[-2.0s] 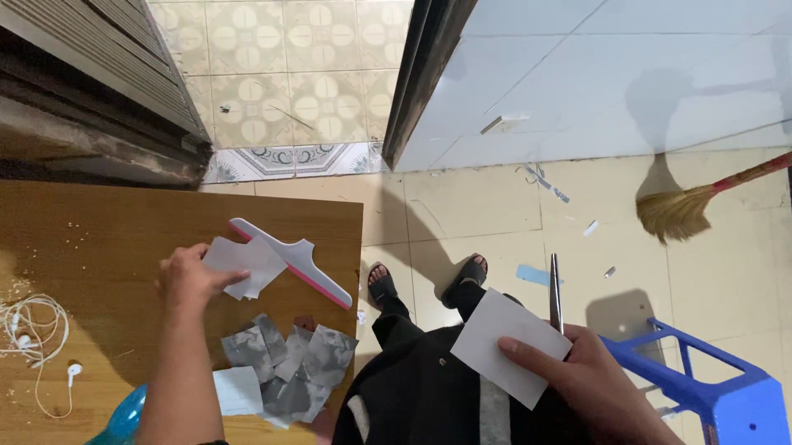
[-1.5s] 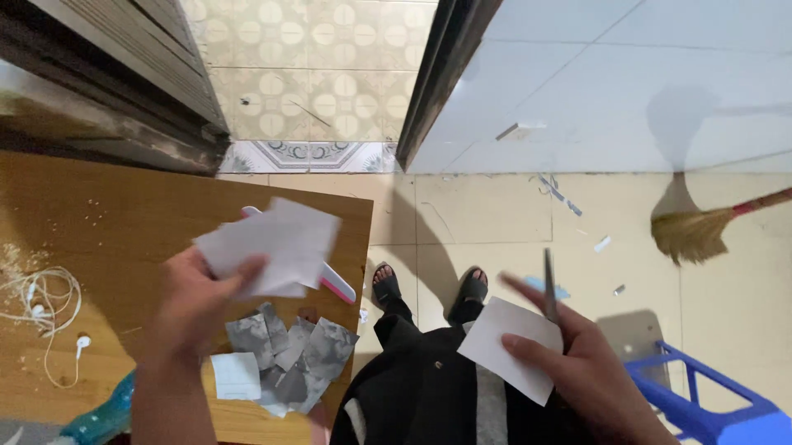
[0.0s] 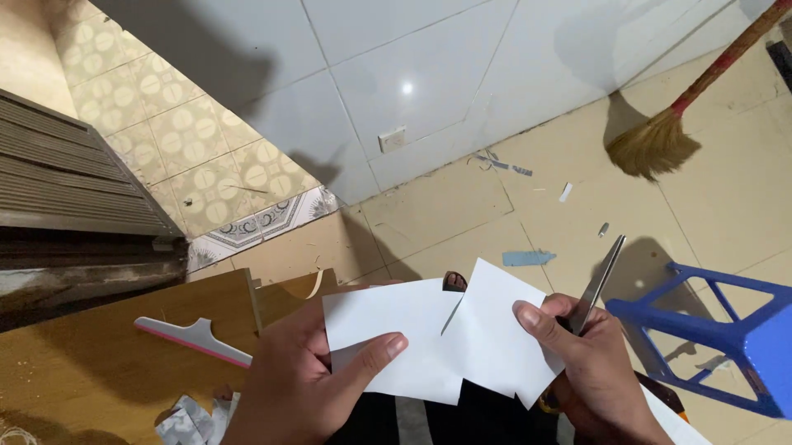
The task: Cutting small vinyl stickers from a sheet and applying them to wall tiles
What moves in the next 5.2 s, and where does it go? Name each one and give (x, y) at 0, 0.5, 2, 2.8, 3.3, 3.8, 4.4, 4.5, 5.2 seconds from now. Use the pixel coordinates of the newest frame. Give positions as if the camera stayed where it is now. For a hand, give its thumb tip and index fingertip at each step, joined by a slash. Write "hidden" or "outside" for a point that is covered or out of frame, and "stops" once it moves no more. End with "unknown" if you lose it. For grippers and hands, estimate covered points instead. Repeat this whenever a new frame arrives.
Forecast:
scissors with gold handles: (579, 319) (579, 326) (577, 444) hidden hidden hidden hidden hidden hidden
white square vinyl sticker: (501, 331) (496, 335) (430, 436) (476, 435) (499, 434) (497, 425) (514, 422) (516, 422) (527, 418)
small stack of white sticker squares: (392, 339) (393, 343) (149, 373) stops
left hand: (394, 344)/(394, 303) (390, 345)/(391, 329) (408, 373)/(403, 390) (478, 433)/(511, 441) (470, 433)/outside (474, 427)/outside (504, 369)/(493, 391) (500, 362)/(493, 388) (496, 358)/(504, 383)
right hand: (523, 309)/(543, 318) (513, 315)/(533, 328) (458, 393)/(441, 370) outside (680, 443)/outside outside (530, 408)/(493, 387) (529, 404)/(499, 388) (549, 395)/(511, 374)

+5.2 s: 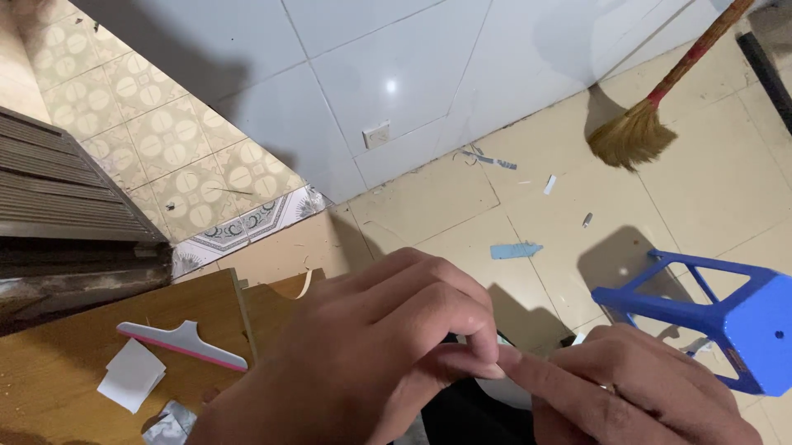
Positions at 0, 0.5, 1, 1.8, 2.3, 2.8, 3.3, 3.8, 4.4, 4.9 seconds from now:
white square vinyl sticker: (504, 386) (508, 392) (509, 396) (509, 383) (512, 381) (510, 384) (510, 381) (508, 379) (500, 388) (491, 396)
left hand: (473, 330)/(478, 350) (473, 333)/(475, 357) (473, 332)/(475, 365) (465, 361)/(468, 362) (475, 364)/(469, 365) (478, 369)/(470, 367) (474, 362)/(471, 359) (475, 358)/(467, 355) (454, 341)/(474, 349) (470, 315)/(470, 347)
right hand: (527, 366)/(490, 347) (523, 368)/(492, 357) (523, 373)/(491, 354) (514, 370)/(495, 355) (504, 383)/(488, 353) (511, 375)/(492, 353) (509, 379)/(491, 347) (506, 377)/(490, 348) (513, 377)/(484, 344) (515, 350)/(486, 348)

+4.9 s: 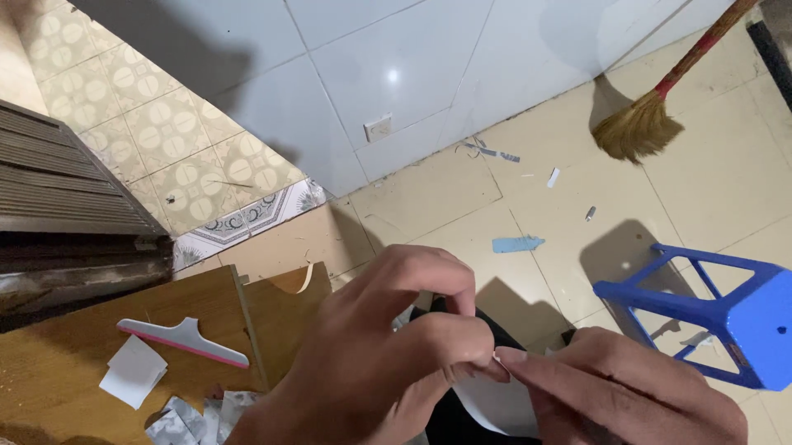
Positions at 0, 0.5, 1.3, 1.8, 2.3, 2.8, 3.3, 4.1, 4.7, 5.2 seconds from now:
scissors with gold handles: hidden hidden hidden (605, 399) (599, 389) (600, 361) (609, 353) (624, 280) (568, 235) (600, 235)
white square vinyl sticker: (495, 402) (496, 392) (491, 386) (450, 391) (452, 400) (460, 371) (442, 336) (337, 223) (313, 224) (312, 230)
small green-printed backing paper: hidden hidden hidden hidden hidden hidden (494, 325) (520, 230) (505, 220) (542, 210)
left hand: (474, 319)/(474, 353) (464, 310)/(494, 351) (464, 312)/(490, 349) (482, 346)/(487, 345) (498, 381)/(472, 368) (458, 311)/(435, 315) (420, 295)/(363, 258) (306, 235)/(241, 203) (279, 255)/(229, 220) (286, 257)/(237, 222)
right hand: (520, 354)/(490, 352) (528, 360)/(490, 341) (519, 346)/(496, 339) (499, 404)/(495, 358) (489, 388)/(494, 380) (514, 336)/(519, 338) (529, 326)/(534, 329) (573, 250)/(573, 251) (536, 222)/(536, 224) (578, 218)/(571, 222)

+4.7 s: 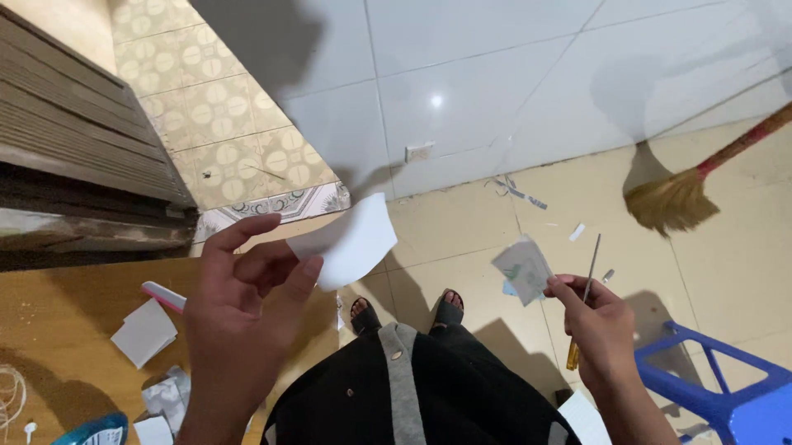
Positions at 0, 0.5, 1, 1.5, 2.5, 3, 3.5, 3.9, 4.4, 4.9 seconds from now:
scissors with gold handles: (584, 300) (615, 306) (653, 369) outside outside outside outside outside outside outside
white square vinyl sticker: (350, 242) (348, 248) (503, 240) (663, 259) outside outside outside outside outside outside
small green-printed backing paper: (523, 269) (561, 267) (604, 327) (671, 427) outside outside outside outside outside hidden
left hand: (315, 265)/(277, 223) (320, 268)/(283, 227) (477, 252)/(459, 207) (636, 261)/(624, 251) outside outside outside outside outside outside
right hand: (555, 280)/(554, 282) (597, 284)/(588, 286) (636, 348)/(626, 347) outside outside outside outside outside outside outside

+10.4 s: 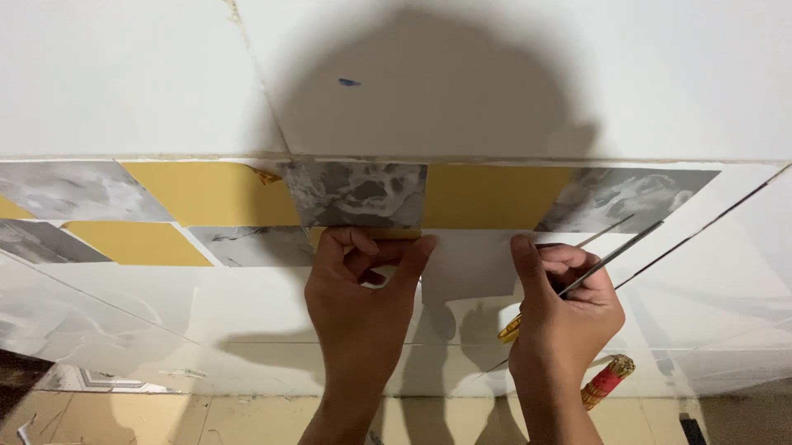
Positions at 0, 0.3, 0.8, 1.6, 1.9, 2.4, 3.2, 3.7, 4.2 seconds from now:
scissors with gold handles: (569, 288) (569, 286) (570, 285) (578, 276) (578, 278) (598, 297) outside outside outside
left hand: (426, 246)/(375, 257) (424, 242)/(375, 256) (432, 237)/(376, 252) (488, 225)/(421, 230) (459, 222)/(393, 237) (362, 249)/(328, 246) outside unknown
right hand: (520, 243)/(541, 266) (524, 239)/(543, 262) (522, 236)/(545, 257) (523, 229)/(539, 254) (523, 227)/(541, 251) (550, 244)/(557, 272) (385, 415)/(365, 444) outside outside

